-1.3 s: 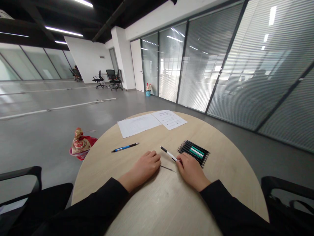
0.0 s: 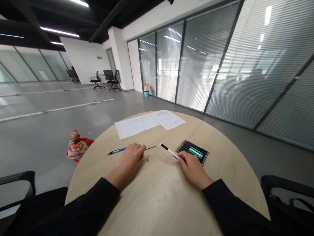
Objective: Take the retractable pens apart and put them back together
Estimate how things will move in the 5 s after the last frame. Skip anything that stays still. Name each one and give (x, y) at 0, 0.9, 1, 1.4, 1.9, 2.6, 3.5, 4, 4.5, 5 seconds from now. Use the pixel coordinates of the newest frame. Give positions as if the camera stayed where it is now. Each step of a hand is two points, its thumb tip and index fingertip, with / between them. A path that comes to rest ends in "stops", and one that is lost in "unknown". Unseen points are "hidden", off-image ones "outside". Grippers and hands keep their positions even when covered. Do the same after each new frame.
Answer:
white retractable pen with black grip: (170, 151) (167, 157) (167, 157) (167, 157) (166, 159) (167, 156) (166, 157) (166, 157) stops
thin ink refill: (149, 148) (153, 155) (153, 153) (152, 153) (153, 158) hidden hidden hidden hidden hidden
left hand: (141, 152)/(143, 157) (149, 156)/(152, 158) (151, 157)/(154, 154) (149, 154)/(152, 155) (152, 157)/(152, 161) (147, 154)/(152, 154) (146, 157)/(144, 162) (146, 155)/(147, 158) (147, 157)/(148, 160) (150, 158)/(151, 160)

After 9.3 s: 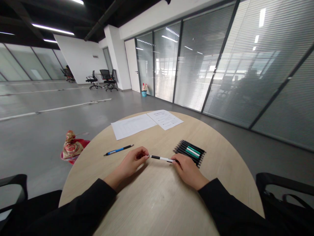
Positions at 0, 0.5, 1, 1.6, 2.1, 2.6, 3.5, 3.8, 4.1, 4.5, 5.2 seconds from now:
left hand: (149, 157)/(148, 158) (150, 158)/(149, 159) (150, 156)/(148, 161) (150, 155)/(143, 166) (151, 157)/(147, 162) (151, 161)/(148, 161) (151, 162)/(151, 150) (150, 155)/(148, 164) (151, 156)/(146, 168) (152, 160)/(151, 160) (152, 159)/(148, 163)

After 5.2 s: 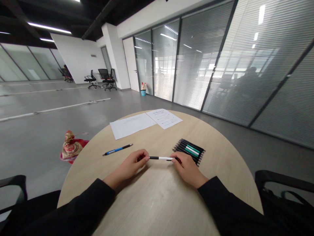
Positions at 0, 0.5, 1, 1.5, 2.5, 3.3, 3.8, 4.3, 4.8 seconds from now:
white retractable pen with black grip: (161, 158) (161, 159) (161, 159) (161, 159) (154, 166) stops
small silver pen tip cone: (148, 158) (148, 159) (149, 158) (148, 158) (148, 149) (153, 149) stops
left hand: (151, 158)/(147, 163) (151, 156)/(147, 167) (152, 158)/(148, 163) (151, 157)/(146, 166) (152, 157)/(149, 161) (157, 164)/(157, 168) stops
right hand: (173, 159)/(170, 161) (173, 159)/(170, 161) (173, 159)/(170, 161) (173, 159)/(170, 161) (161, 186)/(154, 183) (157, 188)/(158, 188) stops

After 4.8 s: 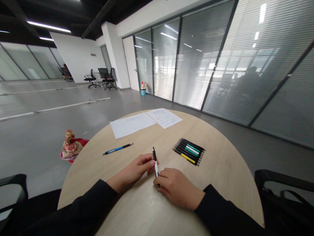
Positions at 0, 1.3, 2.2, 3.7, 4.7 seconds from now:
white retractable pen with black grip: (156, 167) (155, 164) (174, 162) (184, 159) (185, 160)
small silver pen tip cone: (153, 148) (149, 147) (161, 157) (172, 152) (172, 152)
left hand: (157, 162)/(157, 168) (157, 161)/(154, 166) (153, 161)/(152, 162) (151, 161)/(152, 162) (130, 146)/(129, 144)
right hand: (158, 188)/(157, 187) (158, 188)/(157, 185) (187, 168)/(185, 169) (194, 166)/(195, 166) (165, 181)/(163, 183)

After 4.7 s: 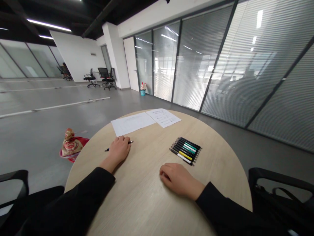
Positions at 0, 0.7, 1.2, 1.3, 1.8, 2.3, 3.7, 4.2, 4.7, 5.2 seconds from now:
blue retractable pen with black grip: (119, 146) (139, 163) (157, 159) (158, 157) (160, 152) (160, 150) stops
left hand: (130, 144)/(129, 142) (145, 150)/(143, 153) (152, 151)/(148, 154) (152, 153)/(147, 154) (150, 155)/(148, 154) (148, 152)/(146, 152) stops
right hand: (163, 176)/(161, 178) (156, 168)/(153, 164) (158, 166)/(156, 164) (161, 162)/(159, 162) (169, 156)/(165, 153) (172, 153)/(169, 150) (175, 148)/(173, 148) (174, 148)/(173, 149) stops

